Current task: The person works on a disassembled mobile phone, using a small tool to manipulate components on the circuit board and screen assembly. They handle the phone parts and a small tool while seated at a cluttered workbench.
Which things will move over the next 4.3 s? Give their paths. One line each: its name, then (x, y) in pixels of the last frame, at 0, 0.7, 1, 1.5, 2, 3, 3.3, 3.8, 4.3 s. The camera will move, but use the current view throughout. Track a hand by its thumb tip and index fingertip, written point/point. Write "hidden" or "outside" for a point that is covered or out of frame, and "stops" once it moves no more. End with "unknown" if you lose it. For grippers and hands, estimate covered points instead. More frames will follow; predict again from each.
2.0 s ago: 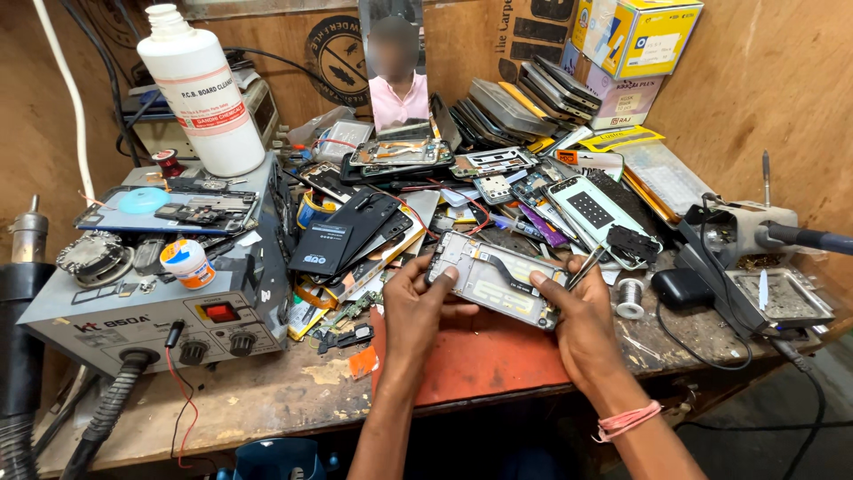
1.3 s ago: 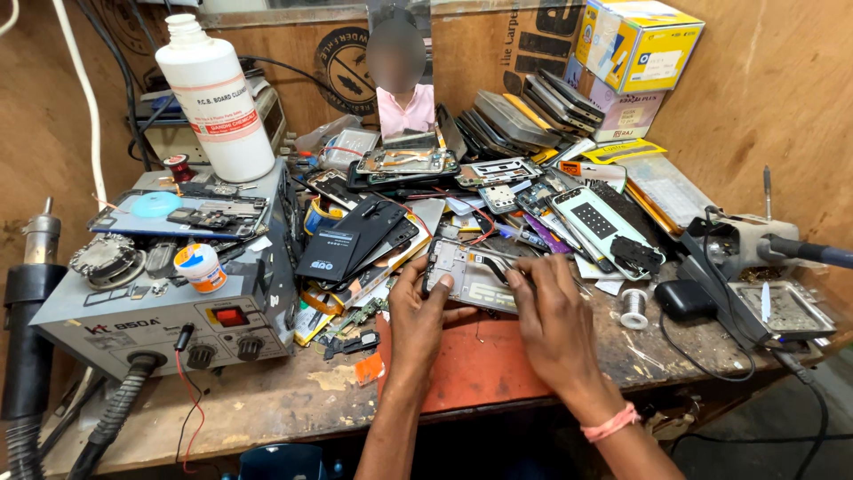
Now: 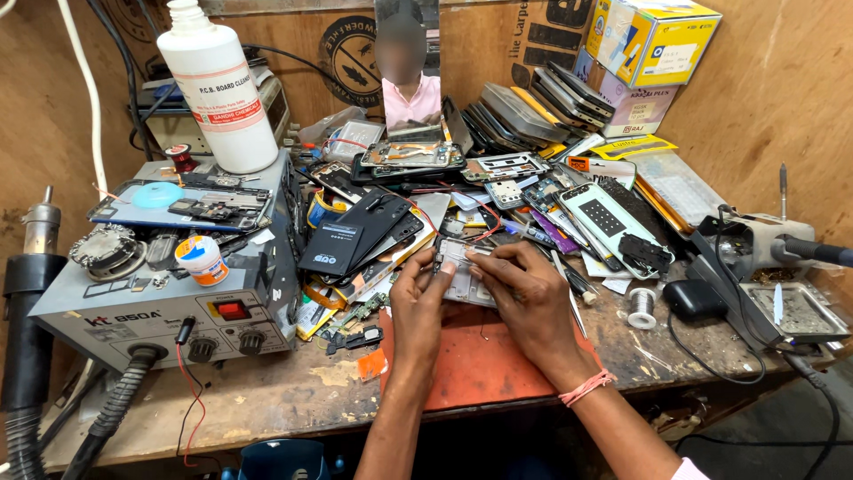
right hand: (477, 275)/(471, 250) (490, 266)/(517, 248) (492, 266)/(516, 251) (494, 267)/(518, 251) (494, 268)/(518, 253) (503, 264)/(493, 246) (484, 275)/(475, 257) (478, 283)/(461, 258) (479, 284)/(464, 258)

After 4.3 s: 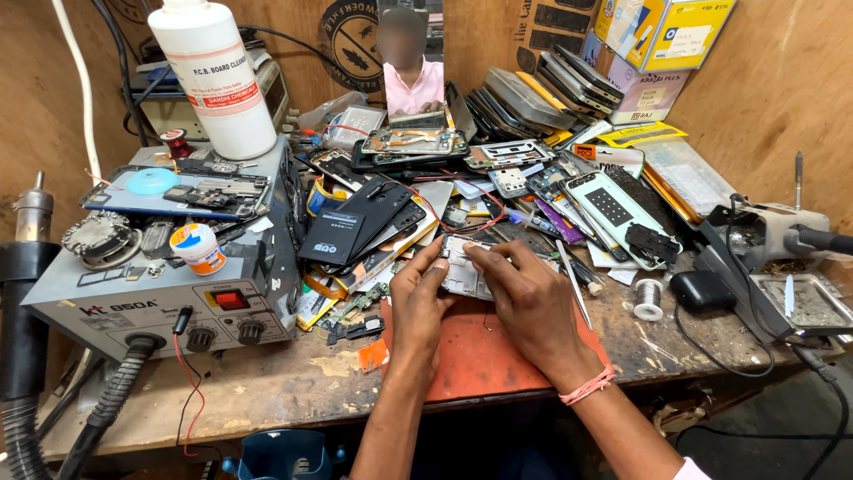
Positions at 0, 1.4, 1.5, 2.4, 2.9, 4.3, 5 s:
left hand: (442, 262)/(448, 238) (443, 264)/(449, 237) (443, 263)/(449, 237) (443, 264)/(449, 238) (443, 263)/(448, 238) (441, 259)/(445, 245) (419, 257)/(420, 238)
right hand: (483, 272)/(468, 246) (480, 274)/(465, 248) (479, 274)/(464, 249) (481, 273)/(468, 248) (481, 273)/(468, 249) (478, 277)/(469, 254) (551, 244)/(550, 221)

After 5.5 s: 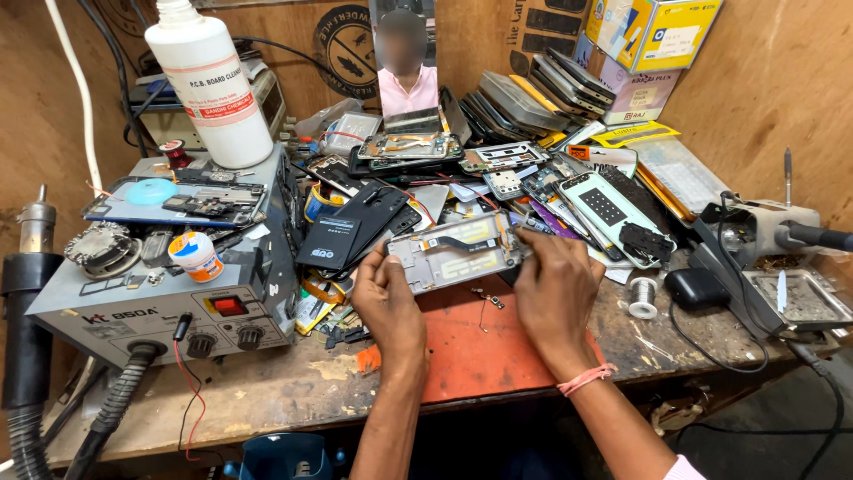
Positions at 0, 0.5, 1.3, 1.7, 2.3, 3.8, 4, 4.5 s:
opened phone chassis with black flex cable: (453, 253) (485, 254) (494, 255) (497, 256) (496, 257) (467, 248) (451, 244) (481, 243)
left hand: (392, 256)/(394, 240) (420, 256)/(426, 233) (433, 255)/(436, 235) (439, 261)/(442, 238) (437, 257)/(437, 237) (421, 254)/(426, 241) (407, 250)/(417, 237) (412, 260)/(434, 232)
right hand: (530, 250)/(521, 230) (534, 239)/(551, 217) (521, 240)/(556, 208) (515, 245)/(553, 210) (514, 245)/(545, 210) (546, 252)/(531, 209) (541, 241)/(534, 216) (525, 252)/(535, 230)

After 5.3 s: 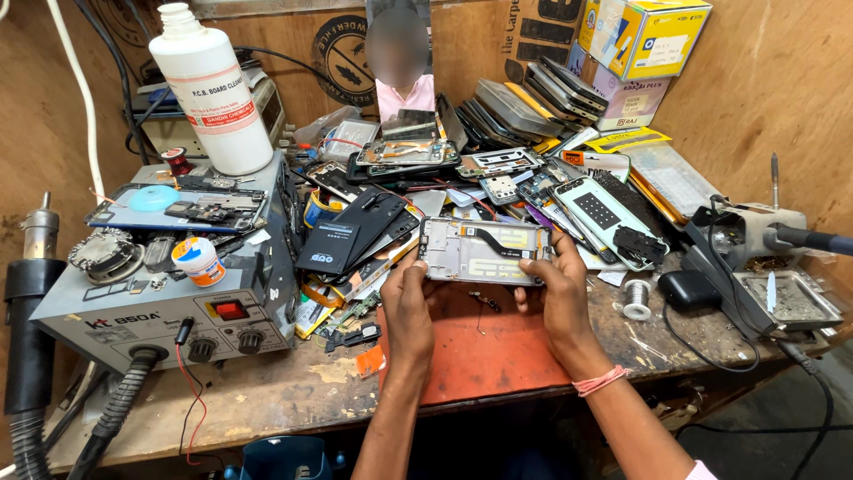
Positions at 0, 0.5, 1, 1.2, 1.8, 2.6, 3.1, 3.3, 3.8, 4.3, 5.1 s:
opened phone chassis with black flex cable: (486, 252) (483, 266) (482, 264) (481, 264) (482, 264) (484, 264) (488, 263) (487, 263) (491, 265) (481, 264) (426, 248)
left hand: (417, 263)/(434, 238) (412, 255)/(432, 298) (407, 257)/(431, 273) (410, 266)/(431, 273) (418, 263)/(432, 281) (417, 262)/(441, 268) (427, 260)/(440, 271) (424, 258)/(441, 268) (426, 258)/(445, 255) (417, 257)/(441, 260) (413, 259)/(419, 250)
right hand: (525, 259)/(528, 240) (527, 267)/(523, 244) (515, 261)/(523, 244) (516, 260)/(524, 240) (517, 258)/(524, 238) (520, 258)/(526, 241) (524, 257)/(529, 238) (527, 258)/(530, 237) (529, 256)/(533, 236) (556, 257)/(526, 235) (510, 266)/(495, 249)

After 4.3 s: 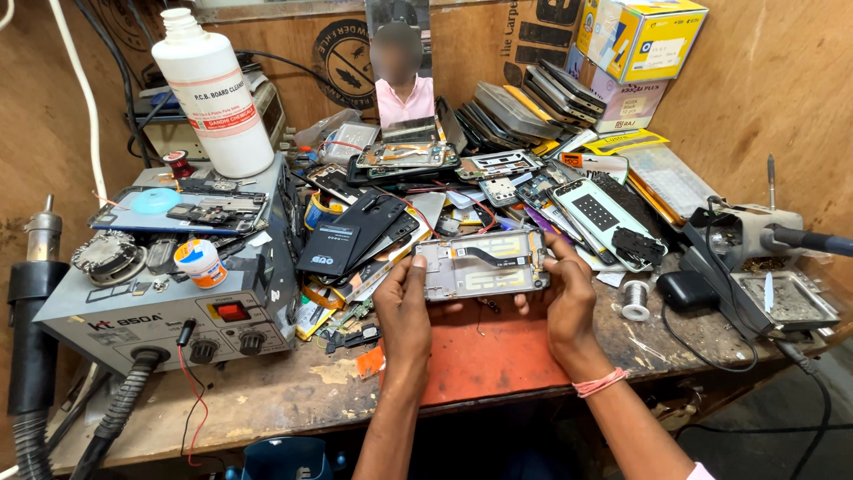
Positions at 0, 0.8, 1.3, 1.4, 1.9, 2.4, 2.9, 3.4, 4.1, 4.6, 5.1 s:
opened phone chassis with black flex cable: (481, 265) (427, 250) (407, 261) (406, 261) (419, 251) (409, 252) (407, 252) (410, 249) stops
small dark-handled screwdriver: hidden hidden hidden hidden (521, 253) (497, 278) (502, 290) (508, 291) stops
left hand: (417, 258)/(441, 261) (414, 261)/(419, 252) (412, 264)/(392, 247) (421, 268)/(392, 248) (442, 270)/(398, 235) (452, 271)/(391, 236) (451, 276)/(387, 233) (452, 275)/(393, 233) stops
right hand: (555, 258)/(525, 237) (510, 267)/(495, 250) (532, 258)/(535, 240) (520, 266)/(523, 246) (515, 259)/(529, 250) (497, 269)/(493, 284) (486, 291)/(480, 288) (493, 292)/(487, 285) (495, 291)/(491, 278) stops

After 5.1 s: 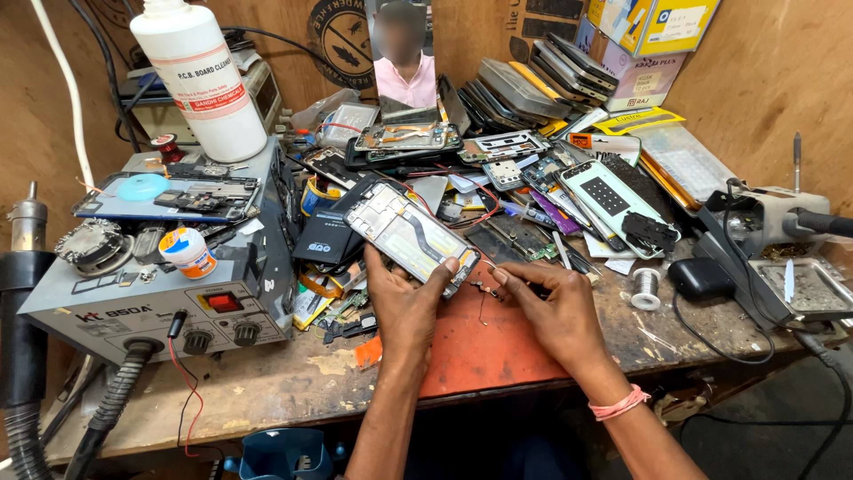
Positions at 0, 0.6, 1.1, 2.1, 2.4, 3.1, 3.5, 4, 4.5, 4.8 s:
left hand: (456, 264)/(394, 220) (455, 260)/(400, 222) (454, 260)/(415, 230) (455, 263)/(424, 234) (456, 263)/(425, 233) stops

